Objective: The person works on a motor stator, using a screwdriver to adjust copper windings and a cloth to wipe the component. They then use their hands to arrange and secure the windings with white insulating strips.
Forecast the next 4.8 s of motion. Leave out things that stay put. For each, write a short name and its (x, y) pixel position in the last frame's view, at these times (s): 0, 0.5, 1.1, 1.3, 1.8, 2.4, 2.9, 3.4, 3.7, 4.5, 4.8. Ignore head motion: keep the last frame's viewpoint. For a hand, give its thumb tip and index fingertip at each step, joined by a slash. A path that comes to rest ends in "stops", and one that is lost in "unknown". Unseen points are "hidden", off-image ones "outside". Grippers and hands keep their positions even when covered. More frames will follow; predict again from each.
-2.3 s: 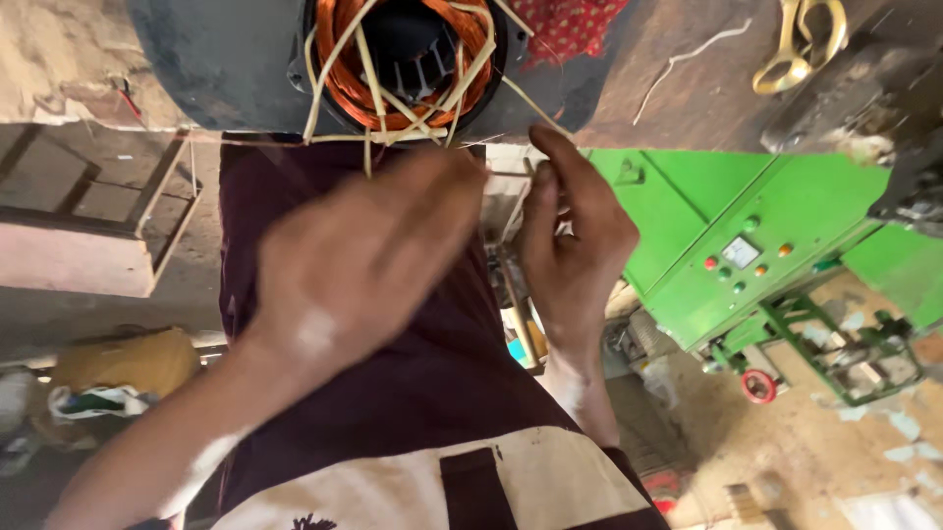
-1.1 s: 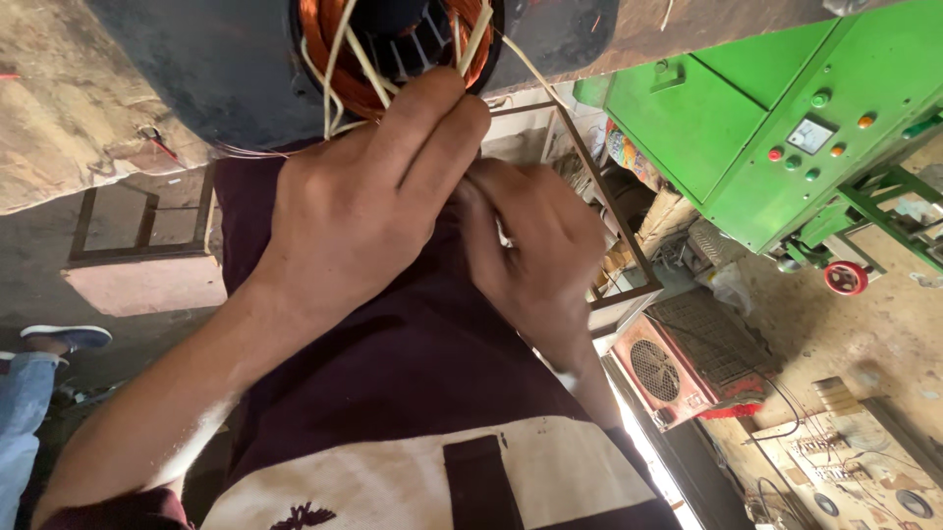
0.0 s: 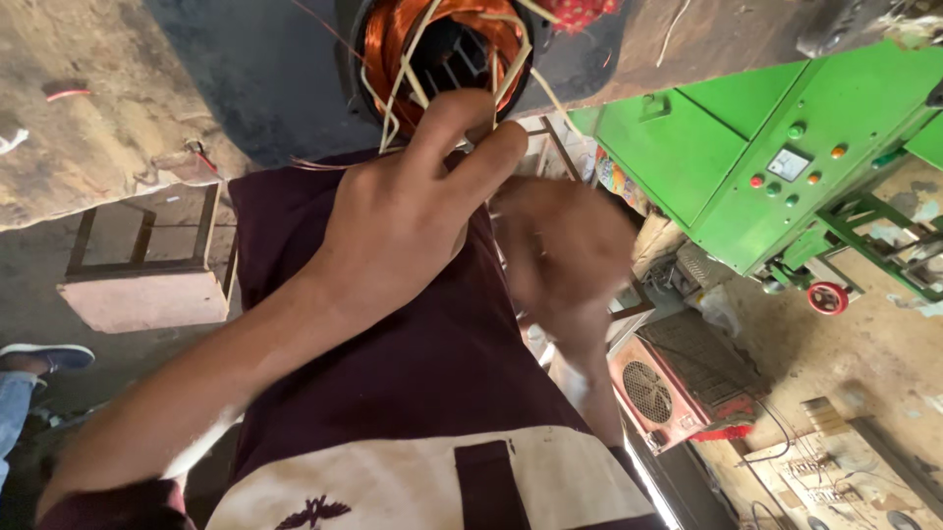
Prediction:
left hand: (473, 160)/(504, 137) (476, 169)/(501, 138) (479, 164)/(513, 145) (476, 169)/(510, 144) (480, 163)/(514, 143) (486, 160)/(506, 143) (477, 164)/(490, 139) (479, 164)/(497, 135) (477, 161)/(501, 133) (528, 177)/(495, 153) (532, 162)/(511, 145)
right hand: (518, 181)/(518, 177) (522, 204)/(523, 195) (523, 179)/(524, 172) (505, 212)/(507, 202) (512, 185)/(514, 178) (570, 190)/(572, 171) (528, 172)/(516, 164) (523, 177)/(518, 181) (519, 200)/(530, 197) outside outside

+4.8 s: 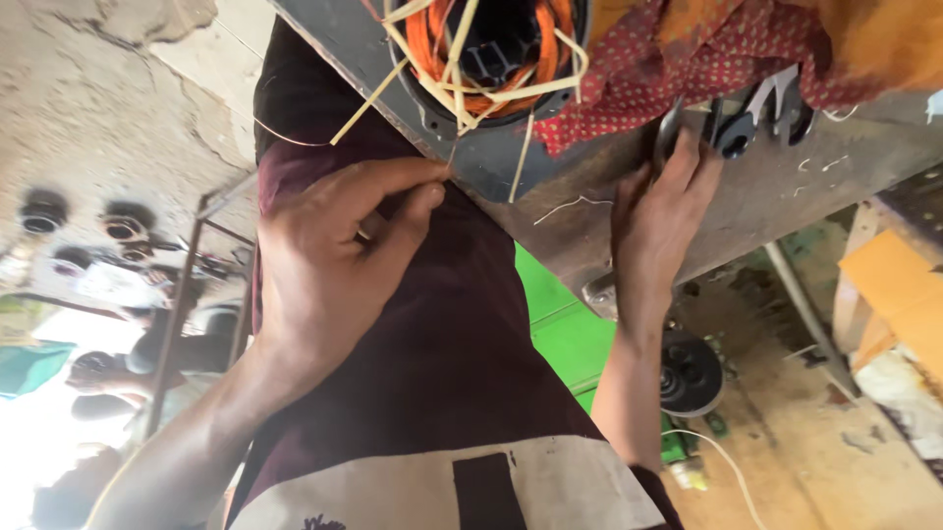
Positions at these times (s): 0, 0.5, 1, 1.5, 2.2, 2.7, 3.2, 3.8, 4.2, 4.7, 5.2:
gold-handled scissors: (666, 144) (536, 232) (521, 228) (517, 234) (667, 206) stops
left hand: (437, 195)/(436, 165) (449, 214)/(445, 184) (448, 223)/(453, 189) (439, 237)/(440, 203) (364, 168)/(436, 144) (383, 172)/(432, 159) (383, 156)/(436, 142) (409, 164)/(434, 129) (415, 166)/(433, 130) stops
right hand: (654, 168)/(687, 135) (543, 231)/(538, 206) (510, 216)/(508, 187) (511, 222)/(525, 215) (526, 199)/(557, 200) (408, 193)/(438, 195) (413, 202)/(450, 207) (436, 210)/(437, 203) (405, 214)/(430, 209) (417, 188)/(452, 186) (424, 179)/(452, 178)

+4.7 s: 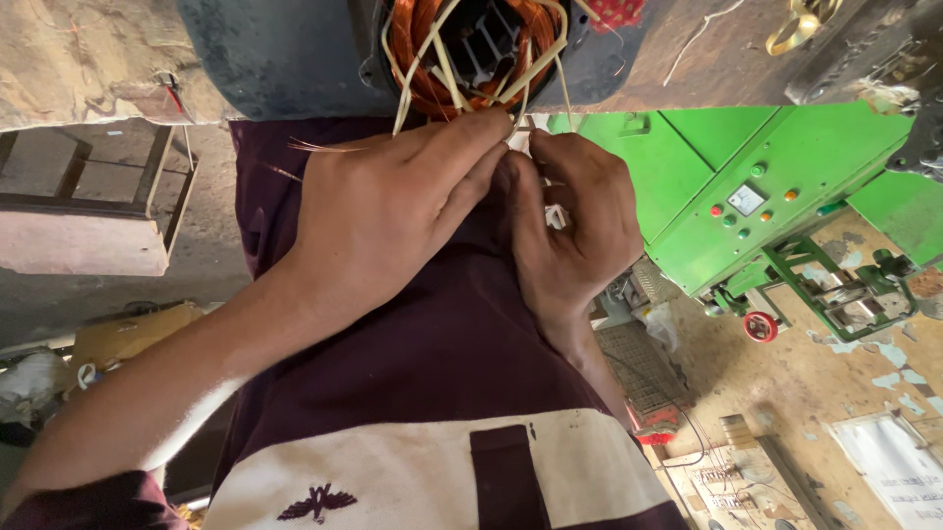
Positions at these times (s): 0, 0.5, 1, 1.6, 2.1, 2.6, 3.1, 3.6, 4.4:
motor stator with copper windings and sleeved leads: (474, 41) (474, 41) (474, 41) (474, 41) (469, 22) stops
left hand: (502, 162)/(496, 117) (503, 156)/(491, 119) (490, 147)/(492, 104) (490, 148)/(493, 101) (499, 134)/(497, 97) (504, 127)/(492, 96) (505, 129)/(484, 94) (506, 125)/(478, 106) (508, 159)/(477, 107)
right hand: (518, 155)/(544, 137) (518, 144)/(538, 135) (519, 131)/(542, 128) (561, 134)/(575, 116) (535, 120)/(537, 93) (544, 119)/(546, 89) (537, 98)/(545, 75) (531, 84)/(558, 78) (553, 105)/(563, 78)

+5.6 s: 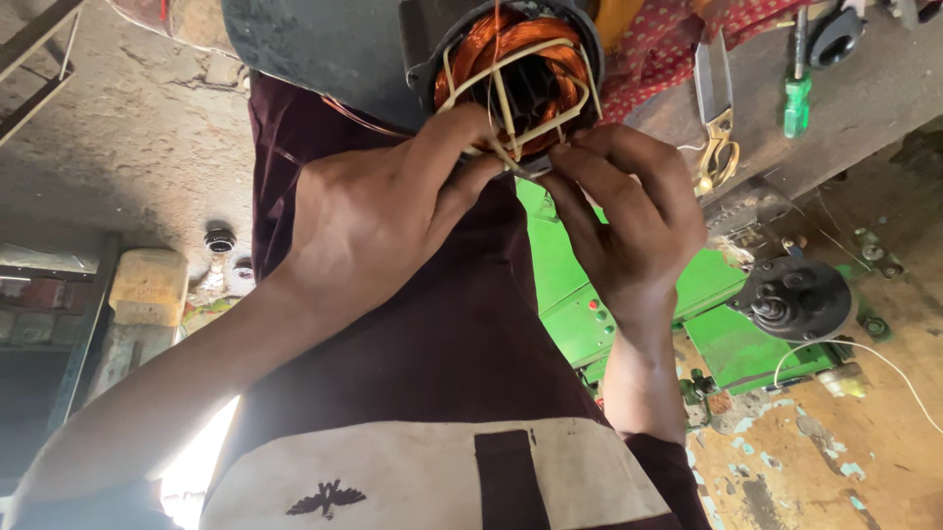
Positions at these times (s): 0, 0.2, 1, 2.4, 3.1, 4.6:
motor stator with copper windings and sleeved leads: (511, 81) (511, 81) (511, 81) (511, 81) (511, 81) (483, 64)
left hand: (495, 171)/(480, 117) (493, 165)/(490, 115) (469, 177)/(503, 143) (491, 165)/(478, 128) (473, 143)/(453, 130) outside
right hand: (534, 171)/(563, 151) (537, 168)/(558, 153) (545, 167)/(558, 152) (534, 149)/(549, 134) (521, 142)/(541, 118) (466, 149)/(510, 111)

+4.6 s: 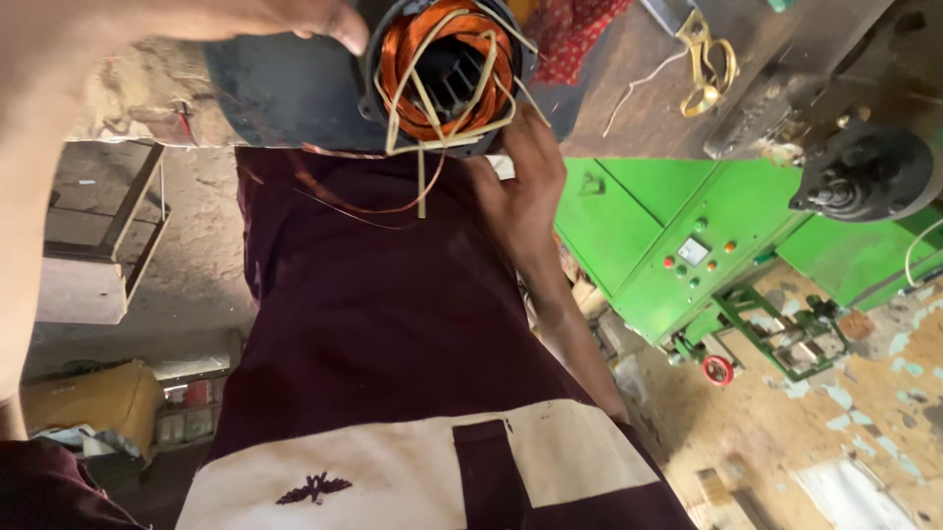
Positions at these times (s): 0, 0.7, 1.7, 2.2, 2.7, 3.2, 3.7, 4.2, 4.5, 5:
motor stator with copper windings and sleeved leads: (446, 71) (472, 51) stops
left hand: (306, 46)/(310, 29) (465, 174)/(463, 142) (538, 154)/(536, 114) (535, 152)/(542, 113) (530, 155)/(546, 111) (529, 160)/(550, 104) (528, 163)/(544, 121) (535, 163)/(556, 110) (533, 167)/(553, 120) (531, 166)/(553, 119)
right hand: (464, 151)/(489, 102) (590, 119)/(599, 84) (581, 155)/(585, 147) (561, 160)/(561, 146) (556, 179)/(554, 170) (560, 165)/(554, 159) (575, 199)/(577, 191) (564, 160)/(574, 148) (557, 171)/(562, 157) (558, 168)/(570, 161)

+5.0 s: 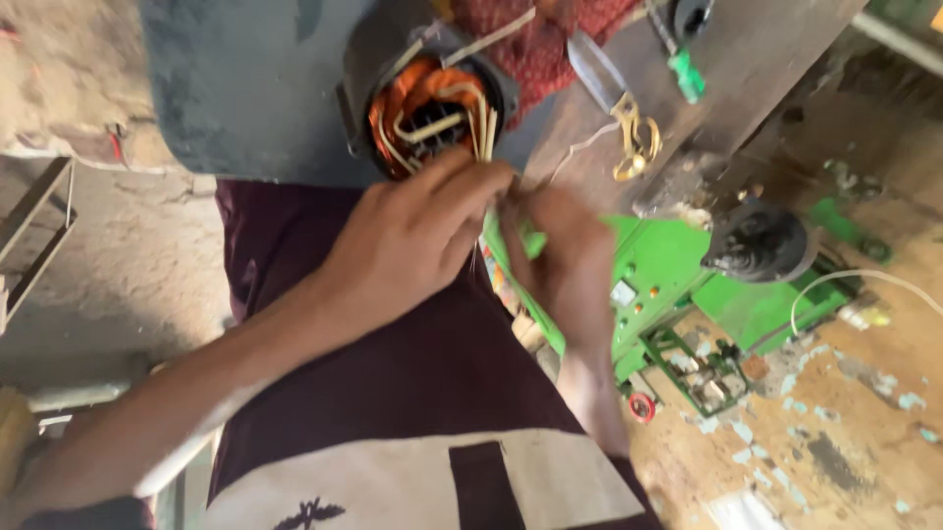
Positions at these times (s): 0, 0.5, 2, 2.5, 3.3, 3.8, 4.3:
gold-handled scissors: (623, 112) (623, 112) (623, 112) (623, 112) (623, 112) (659, 96) (544, 269)
left hand: (480, 215)/(502, 175) (484, 213)/(503, 178) (481, 207)/(500, 170) (493, 198)/(496, 170) (494, 208)/(502, 174) (502, 201)/(503, 168) (506, 209)/(500, 191)
right hand: (505, 218)/(516, 212) (526, 191)/(528, 186) (518, 205)/(513, 196) (504, 198)/(522, 187) (653, 175)/(644, 163) (647, 114)/(661, 73) (528, 259)/(534, 253)

